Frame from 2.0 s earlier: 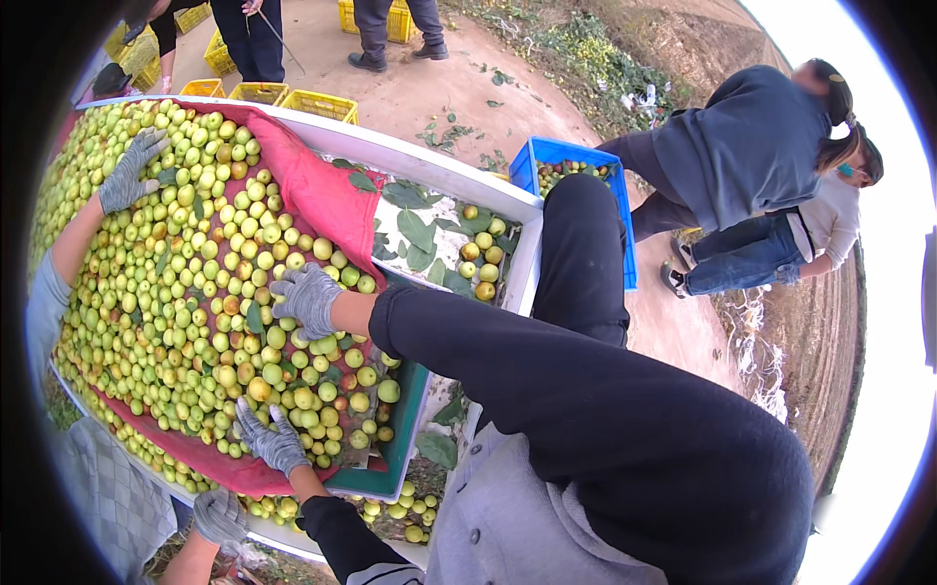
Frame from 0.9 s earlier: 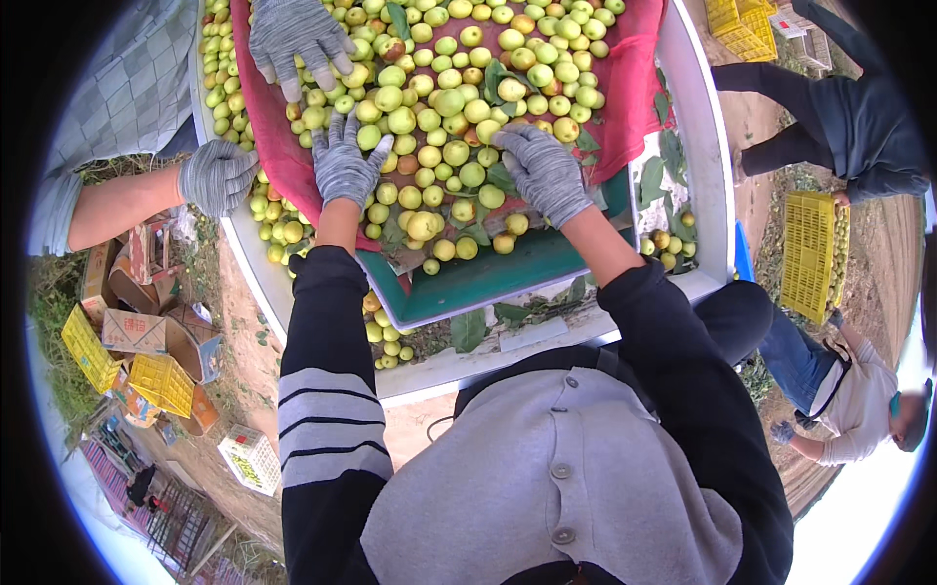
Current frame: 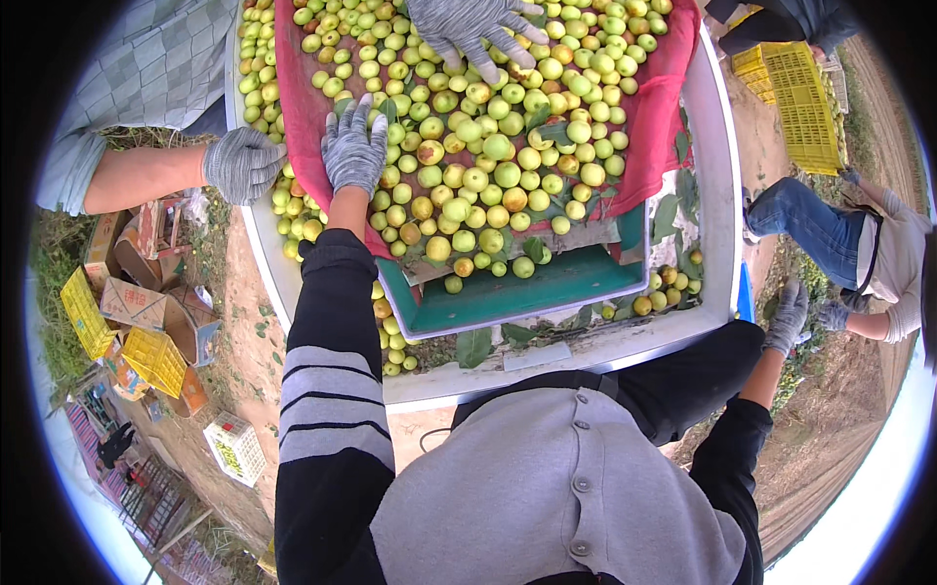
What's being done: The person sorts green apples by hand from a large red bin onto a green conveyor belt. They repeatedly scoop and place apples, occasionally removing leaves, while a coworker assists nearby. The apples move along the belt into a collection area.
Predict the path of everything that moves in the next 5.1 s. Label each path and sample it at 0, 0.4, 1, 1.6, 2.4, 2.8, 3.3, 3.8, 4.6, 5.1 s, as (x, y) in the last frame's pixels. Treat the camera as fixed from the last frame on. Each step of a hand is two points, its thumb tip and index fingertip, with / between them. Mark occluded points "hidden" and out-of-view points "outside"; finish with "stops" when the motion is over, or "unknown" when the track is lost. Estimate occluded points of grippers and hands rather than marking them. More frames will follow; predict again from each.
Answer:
dark red-brown apple: hidden hidden hidden hidden (544, 80) (544, 80) (548, 131) (550, 185) hidden hidden
left hand: (381, 120)/(362, 96) (445, 187)/(436, 144) (447, 185)/(426, 128) (428, 109)/(376, 75) (477, 144)/(473, 99) (493, 232)/(498, 190) (471, 193)/(457, 143) (443, 202)/(414, 153) (474, 290)/(467, 257) (422, 193)/(385, 161)
right hand: (789, 275)/(783, 275) (738, 226)/(753, 204) (492, 196)/(483, 155) (512, 240)/(507, 193) (504, 139)/(504, 103) (541, 190)/(545, 145) (548, 227)/(550, 181) (557, 188)/(559, 155) (529, 83)/(520, 79) (609, 101)/(608, 96)

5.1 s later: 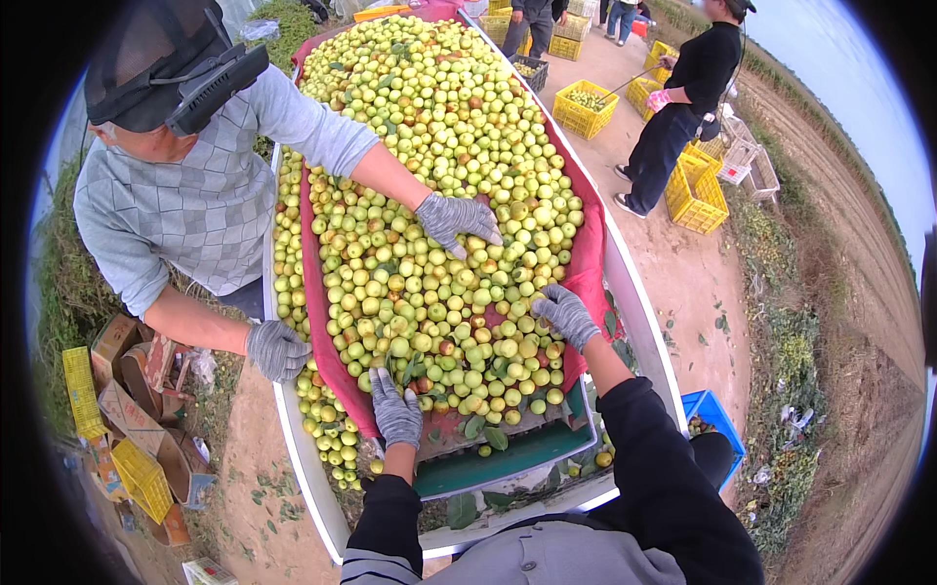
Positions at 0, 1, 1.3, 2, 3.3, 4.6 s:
left hand: (413, 393)/(385, 367) (391, 379)/(389, 370) (423, 561)/(421, 552) (430, 403)/(415, 362) (414, 427)/(397, 389) (386, 329)/(366, 301)
right hand: (541, 307)/(543, 302) (638, 409)/(643, 386) (530, 417)/(523, 377) (537, 378)/(543, 339) (413, 346)/(412, 337) (728, 377)/(734, 369)

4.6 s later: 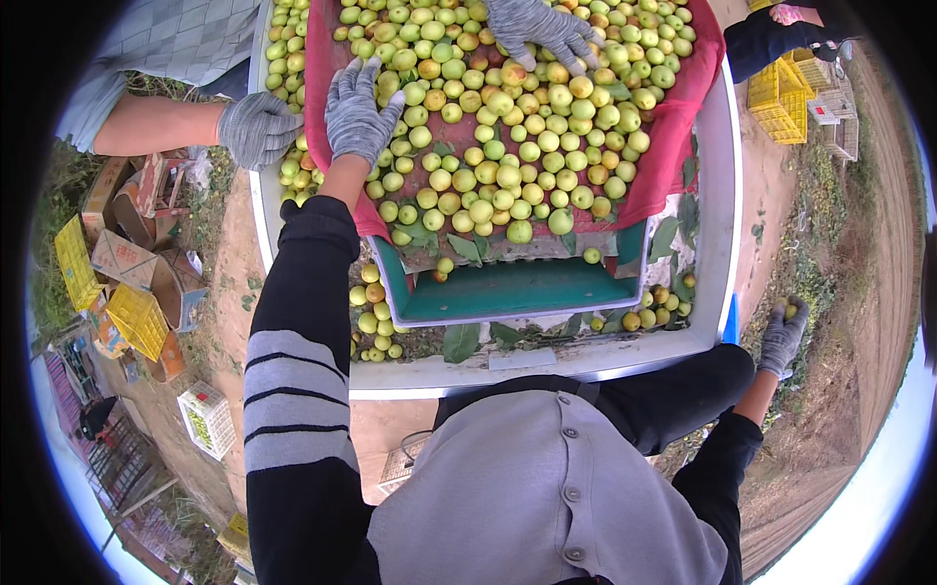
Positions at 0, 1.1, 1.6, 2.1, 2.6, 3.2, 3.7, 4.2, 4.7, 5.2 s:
red-brown blemished apple: hidden hidden hidden (473, 63) (767, 285) hidden hidden hidden hidden hidden
left hand: (409, 100)/(388, 64) (427, 186)/(392, 126) (430, 148)/(388, 93) (436, 143)/(404, 85) (469, 212)/(472, 169) (494, 118)/(479, 70) (491, 207)/(501, 159) (423, 170)/(401, 143) (463, 171)/(448, 131) (412, 110)/(387, 73)
right hand: (775, 302)/(784, 298) (533, 201)/(540, 155) (513, 58)/(501, 39) (474, 99)/(458, 81) (758, 292)/(768, 282) (682, 165)/(682, 131) (559, 204)/(557, 181) (595, 145)/(610, 125) (772, 354)/(800, 348) (615, 89)/(637, 46)

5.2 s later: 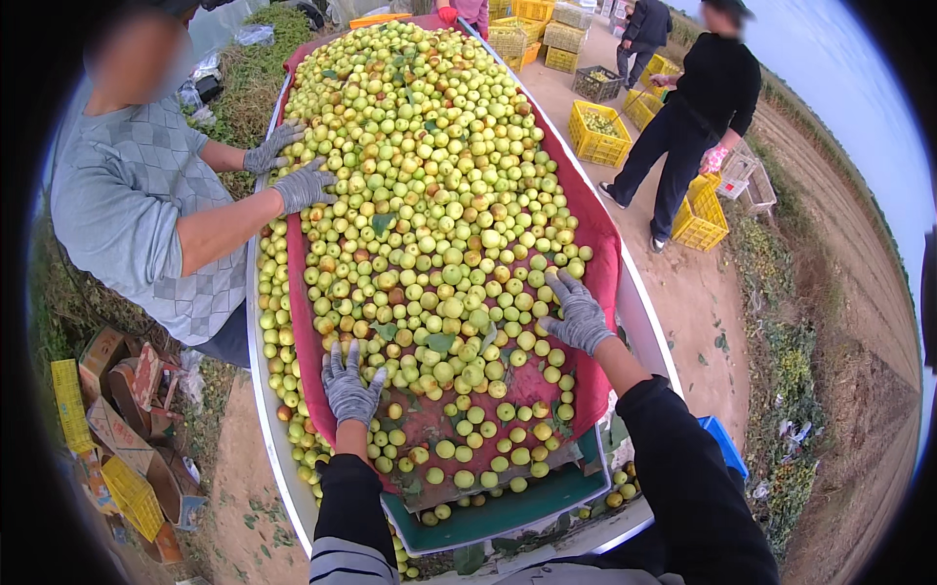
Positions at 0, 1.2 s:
left hand: (387, 376)/(361, 346) (405, 430)/(371, 408)
right hand: (542, 322)/(551, 273) (542, 442)/(538, 411)

